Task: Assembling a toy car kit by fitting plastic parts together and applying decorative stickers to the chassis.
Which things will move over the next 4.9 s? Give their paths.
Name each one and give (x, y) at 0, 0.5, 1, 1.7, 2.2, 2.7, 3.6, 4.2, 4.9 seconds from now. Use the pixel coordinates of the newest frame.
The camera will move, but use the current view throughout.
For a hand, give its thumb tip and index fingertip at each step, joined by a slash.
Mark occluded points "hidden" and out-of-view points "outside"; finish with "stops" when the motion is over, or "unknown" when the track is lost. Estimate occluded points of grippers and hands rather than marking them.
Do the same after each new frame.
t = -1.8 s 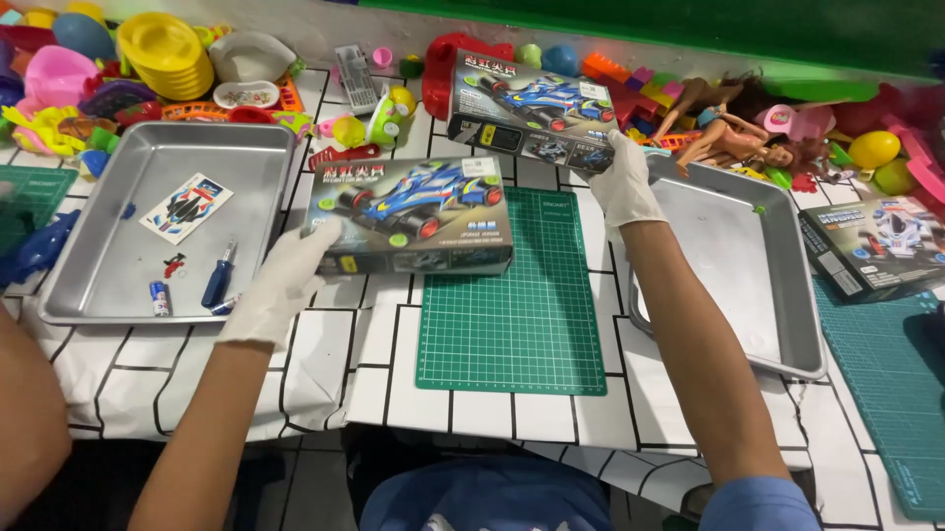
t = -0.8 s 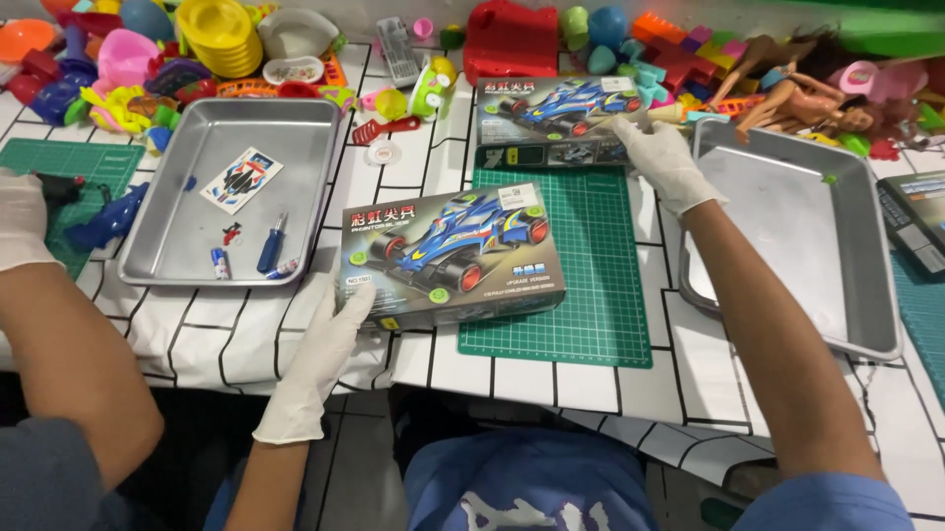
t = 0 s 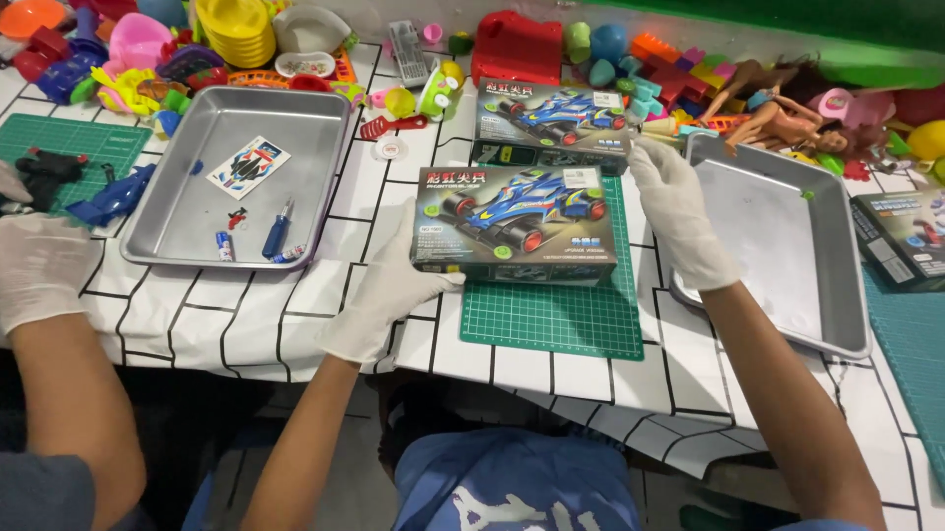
printed toy car box lid: (512, 223) (566, 202) (562, 199) (560, 228) (457, 353) (411, 360) (409, 375) (470, 335) (517, 282)
gray cardboard box base: hidden hidden hidden (627, 158) (627, 158) (627, 158) (582, 195) (614, 186) (624, 189)
left hand: (480, 281)/(419, 194) (499, 262)/(468, 180) (482, 241)/(461, 195) (468, 249)/(432, 174) (365, 380)/(348, 335) (313, 407)/(294, 364) (354, 475)/(287, 399) (412, 427)/(362, 354) (472, 325)/(456, 252)
right hand: (636, 148)/(637, 137) (621, 243)/(663, 195) (606, 245)/(652, 184) (619, 282)/(651, 223) (635, 298)/(605, 249) (640, 226)/(674, 189) (638, 223)/(651, 230) (700, 202)/(685, 181) (744, 220)/(742, 188)

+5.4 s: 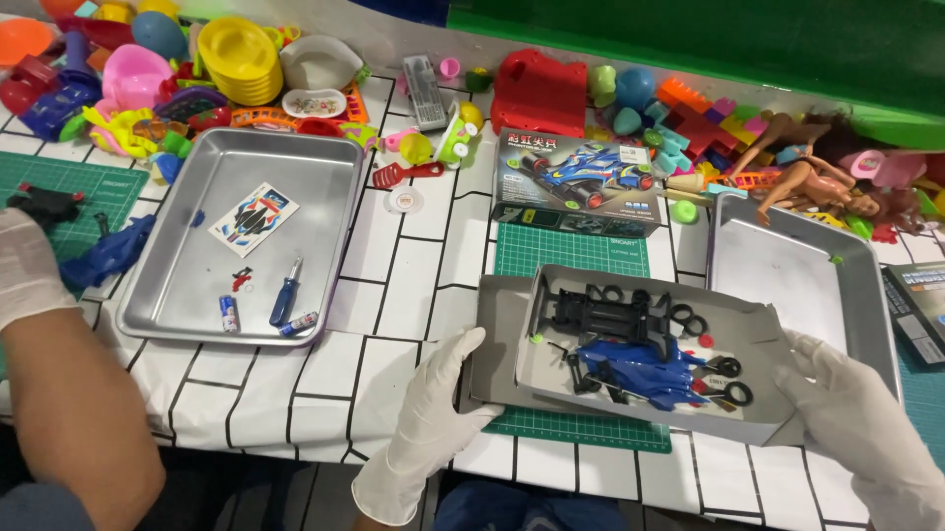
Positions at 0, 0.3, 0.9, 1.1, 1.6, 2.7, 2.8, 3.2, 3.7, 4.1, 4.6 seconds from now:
printed toy car box lid: (509, 347) (502, 347) (558, 327) (584, 315) (581, 327) (585, 327) (579, 325) (563, 338) stops
gray cardboard box base: (650, 354) (645, 349) (648, 311) (646, 297) (597, 311) (601, 317) (594, 315) (575, 328) (580, 327) (574, 328) (571, 328)
silver metal tray: (797, 295) (797, 295) (797, 295) (797, 295) (797, 295) (793, 324) (793, 325) (779, 321) (773, 309) (770, 310) (763, 307)
left hand: (496, 411)/(480, 332) (501, 422)/(487, 338) (523, 400)/(477, 290) (510, 387)/(483, 280) (501, 389)/(488, 284) (491, 380)/(499, 320) (487, 373)/(501, 331) (479, 387)/(467, 355) (489, 379)/(461, 296) (485, 383)/(460, 299) (482, 385)/(466, 305)
right hand: (780, 370)/(788, 335) (765, 367)/(759, 328) (739, 301)/(711, 269) (741, 272)/(706, 248) (674, 300)/(668, 275) (704, 411)/(709, 355) (711, 410)/(719, 367) (696, 413)/(703, 374) (680, 397)/(691, 357) (678, 396)/(686, 355) (653, 413)/(680, 342)

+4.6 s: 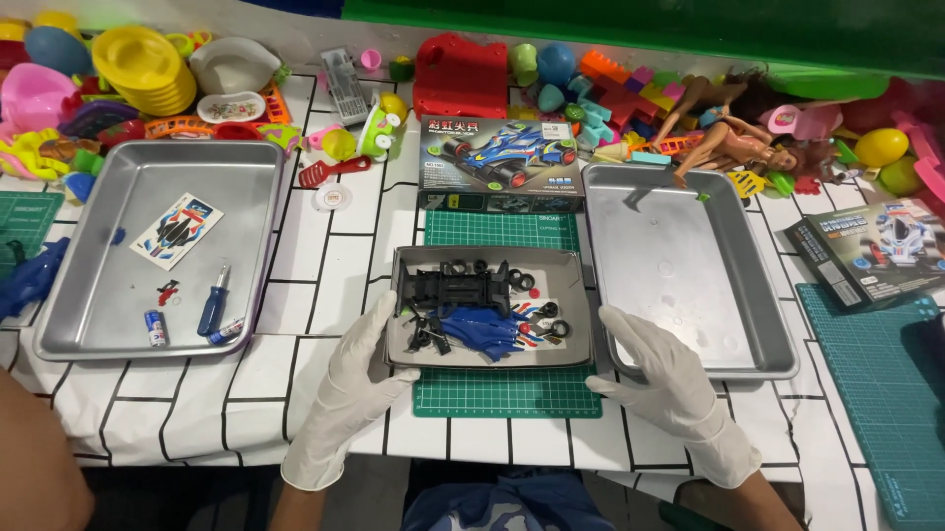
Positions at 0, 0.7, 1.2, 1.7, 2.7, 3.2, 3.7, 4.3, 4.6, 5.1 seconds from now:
printed toy car box lid: (490, 319) (501, 296) (504, 290) (502, 270) (499, 256) (499, 256) (499, 256) (500, 255) (479, 262) (498, 263)
gray cardboard box base: (490, 307) (501, 284) (504, 277) (502, 255) (500, 243) (500, 243) (500, 243) (500, 241) (480, 252) (498, 251)
black plastic car chassis: (455, 288) (455, 288) (455, 288) (455, 288) (455, 288) (455, 288) (472, 227) (656, 254) stops
blue car body shell: (480, 330) (480, 330) (480, 330) (480, 330) (480, 330) (504, 266) (492, 267) stops
left hand: (414, 372)/(388, 295) (431, 344)/(413, 274) (438, 345)/(414, 266) (437, 322)/(412, 245) (443, 334)/(398, 244) (442, 335)/(399, 250) (439, 322)/(404, 241) (430, 307)/(411, 242) (407, 317)/(385, 256) (416, 318)/(391, 255)
right hand: (588, 381)/(605, 310) (622, 384)/(615, 312) (599, 363)/(602, 292) (585, 321)/(591, 280) (539, 284)/(537, 218) (537, 282)/(526, 218) (513, 237)/(524, 187) (562, 237)/(579, 187) (564, 235)/(572, 201) (566, 221)/(571, 178)

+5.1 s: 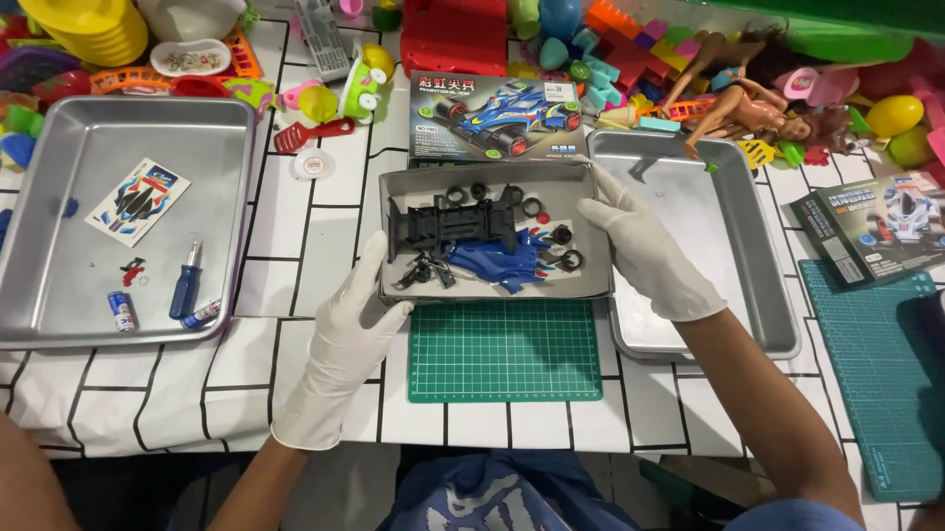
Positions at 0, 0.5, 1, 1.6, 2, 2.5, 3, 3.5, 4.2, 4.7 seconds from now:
printed toy car box lid: (496, 245) (666, 228) (835, 227) (829, 204) (730, 230) (737, 222) (827, 193) (809, 194) (675, 165) (489, 238)
gray cardboard box base: (496, 232) (667, 218) (836, 215) (819, 190) (714, 222) (724, 217) (809, 190) (808, 182) (672, 154) (490, 227)
left hand: (407, 303)/(378, 236) (439, 302)/(410, 238) (427, 295)/(410, 243) (427, 299)/(409, 246) (428, 297)/(409, 246) (430, 298)/(412, 246) (430, 299)/(412, 246) (428, 299)/(410, 248) (434, 306)/(393, 236) (423, 295)/(409, 269)
right hand: (570, 198)/(575, 149) (779, 199)/(784, 166) outside (884, 108)/(890, 63) (690, 147)/(696, 97) (734, 117)/(750, 104) outside (895, 124)/(931, 54) (815, 81)/(811, 68) (577, 188)/(582, 186)

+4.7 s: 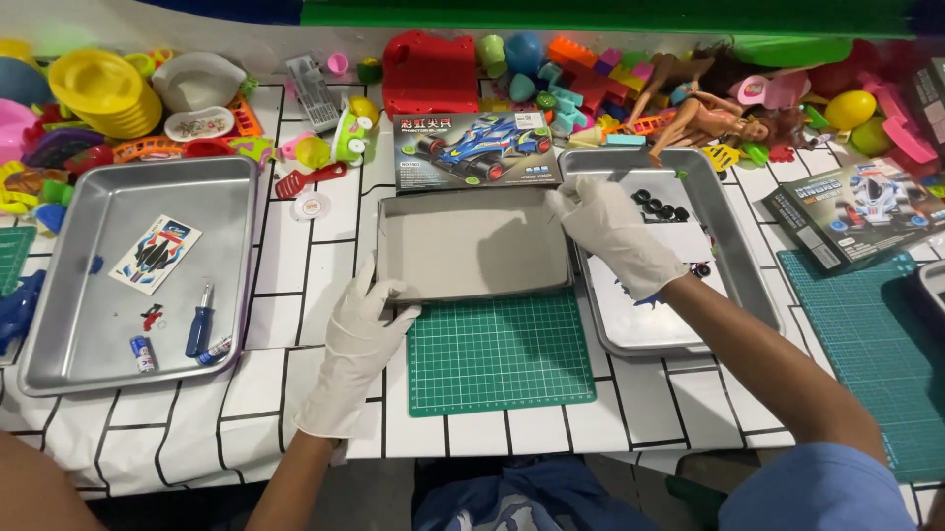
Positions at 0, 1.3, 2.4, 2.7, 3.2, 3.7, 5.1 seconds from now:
printed toy car box lid: (475, 254) (483, 253) (470, 143) stops
gray cardboard box base: (475, 243) (483, 242) (470, 129) stops
black plastic car chassis: (621, 233) (621, 233) (621, 233) (636, 218) (662, 221) (624, 219) (522, 277)
colorful sticker sheet: hidden (478, 234) (465, 130) stops
left hand: (419, 312)/(404, 289) (428, 309)/(380, 246) (412, 201)/(390, 146) (446, 337)/(414, 277) (455, 364)/(424, 304) (457, 361)/(421, 302) (459, 365)/(413, 301)
right hand: (552, 200)/(558, 199) (498, 222)/(482, 192) (544, 178)/(540, 157) (634, 254)/(641, 203) (662, 232)/(667, 210) (629, 247)/(632, 235) (563, 275)/(525, 221)

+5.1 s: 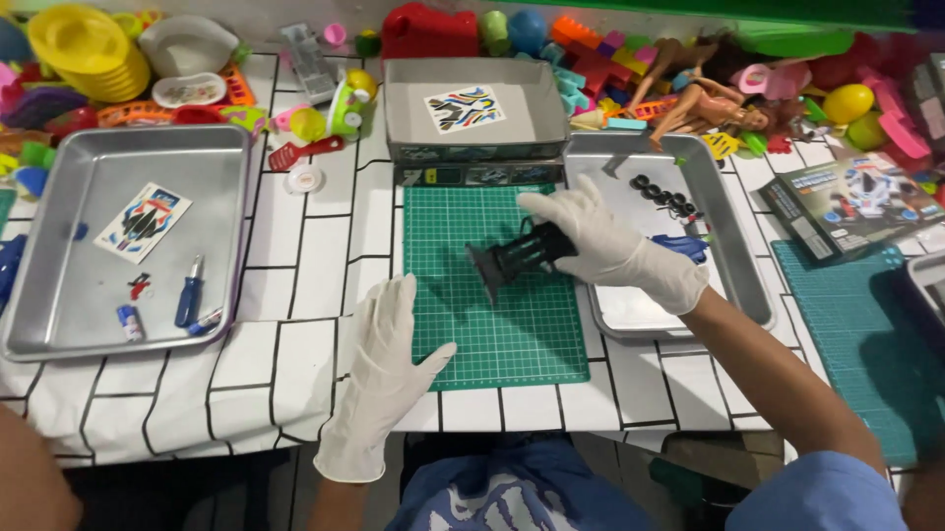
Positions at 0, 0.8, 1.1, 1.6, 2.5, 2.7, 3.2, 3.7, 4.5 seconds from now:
black plastic car chassis: (520, 257) (485, 292) (477, 300) stops
left hand: (452, 344)/(408, 278) (475, 357)/(442, 296) (464, 362)/(459, 328) (457, 363)/(448, 318) (477, 360)/(453, 311) stops
right hand: (560, 259)/(524, 201) (668, 215)/(663, 194) (693, 212)/(676, 205) (672, 209)/(659, 208) (471, 277)/(460, 271) (472, 278)/(460, 271) (473, 268)/(454, 255) (473, 272)/(455, 256) (482, 256)/(468, 245)

